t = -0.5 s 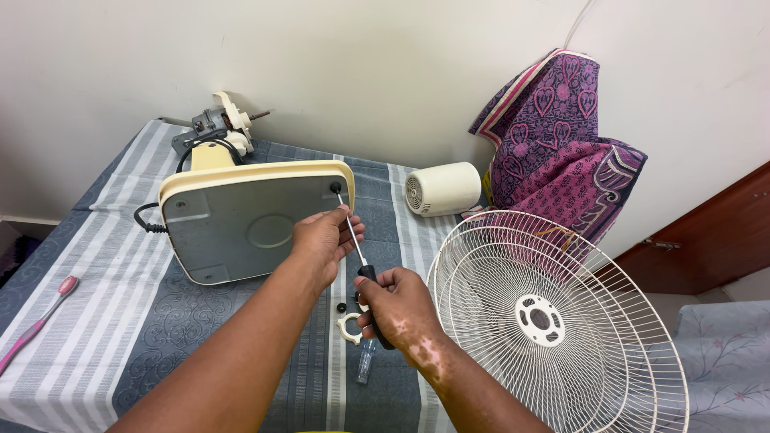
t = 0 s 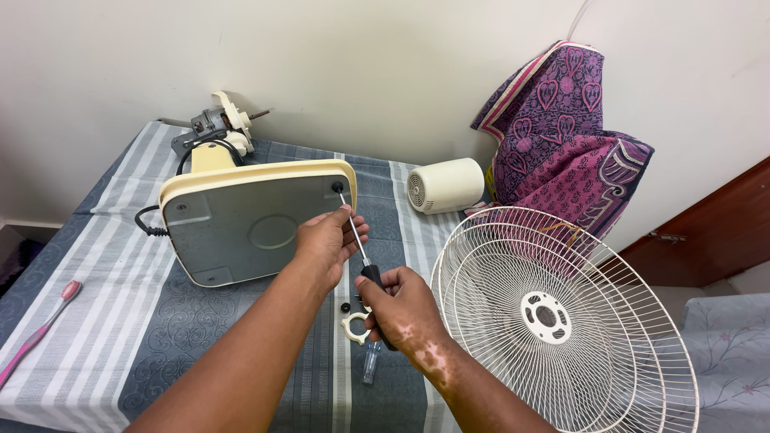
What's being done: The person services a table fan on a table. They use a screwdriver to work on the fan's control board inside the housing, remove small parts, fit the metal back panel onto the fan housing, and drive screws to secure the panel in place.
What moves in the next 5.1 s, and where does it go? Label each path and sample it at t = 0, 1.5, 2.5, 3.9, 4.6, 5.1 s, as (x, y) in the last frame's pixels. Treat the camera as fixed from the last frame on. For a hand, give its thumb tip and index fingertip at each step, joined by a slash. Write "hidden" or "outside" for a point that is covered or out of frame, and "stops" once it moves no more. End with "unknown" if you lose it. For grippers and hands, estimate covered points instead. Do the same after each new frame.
right hand: (361, 281)/(373, 290) (353, 286)/(369, 291) (367, 277)/(368, 292) (361, 275)/(372, 288) (355, 274)/(372, 282) (370, 266)/(363, 289)

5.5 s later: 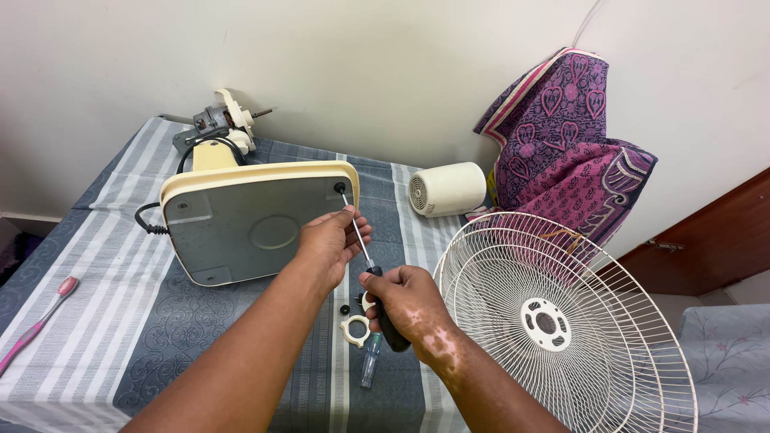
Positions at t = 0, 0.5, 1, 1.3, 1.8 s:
right hand: (364, 276)/(373, 291) (368, 272)/(376, 292) (378, 263)/(368, 293) (367, 272)/(377, 286) (378, 263)/(368, 288)

